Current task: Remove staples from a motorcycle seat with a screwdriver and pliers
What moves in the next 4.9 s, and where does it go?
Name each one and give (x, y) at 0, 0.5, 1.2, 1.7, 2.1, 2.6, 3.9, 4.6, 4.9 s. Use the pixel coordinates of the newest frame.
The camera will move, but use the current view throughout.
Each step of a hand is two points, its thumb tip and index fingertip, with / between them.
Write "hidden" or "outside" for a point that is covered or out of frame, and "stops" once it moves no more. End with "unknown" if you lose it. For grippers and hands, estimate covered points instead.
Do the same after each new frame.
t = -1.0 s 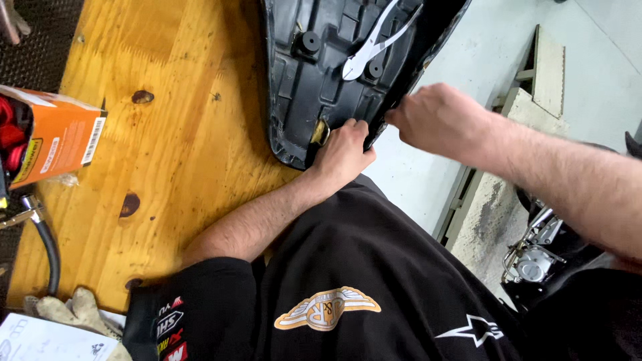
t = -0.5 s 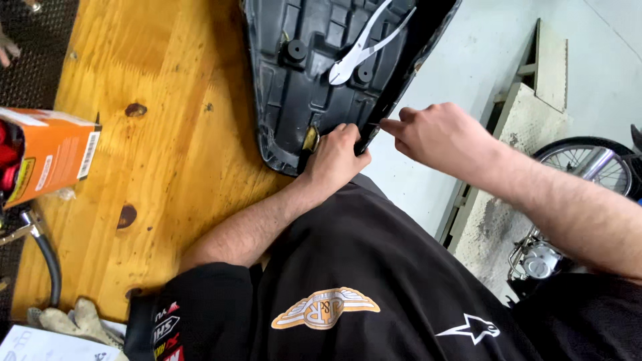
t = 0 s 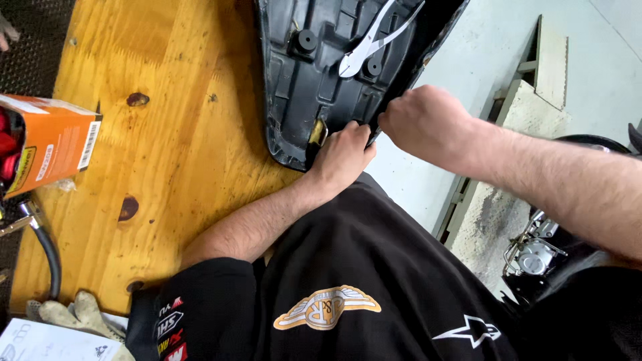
small metal screwdriver: (398, 123) (400, 125) (414, 137) (427, 136) (417, 147) (411, 143) (431, 141) (431, 78) hidden
left hand: (373, 142)/(364, 141) (371, 144)/(363, 141) (384, 133)/(366, 135) (381, 113)/(372, 109) (386, 95)/(368, 110) (401, 90)/(378, 94) (384, 79)/(379, 86) (405, 105)/(398, 93) (401, 102)/(392, 97)
right hand: (408, 119)/(410, 129) (420, 138)/(405, 128) (420, 145)/(412, 131) (427, 145)/(425, 130) (415, 156)/(414, 139) (408, 154)/(409, 136) (421, 142)/(420, 125) (441, 89)/(455, 88) (432, 63)/(429, 72)

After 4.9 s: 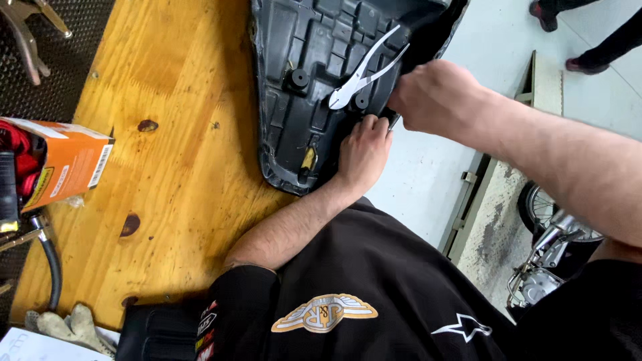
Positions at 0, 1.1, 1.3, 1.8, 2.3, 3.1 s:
left hand: (391, 135)/(382, 131) (376, 136)/(379, 132) (383, 138)/(377, 138) (375, 141)/(375, 141) (371, 139)/(377, 144) (388, 130)/(375, 140)
right hand: (415, 103)/(414, 110) (432, 111)/(426, 120) (414, 115)/(405, 115) (443, 127)/(402, 114) (413, 127)/(403, 119) (415, 138)/(400, 122)

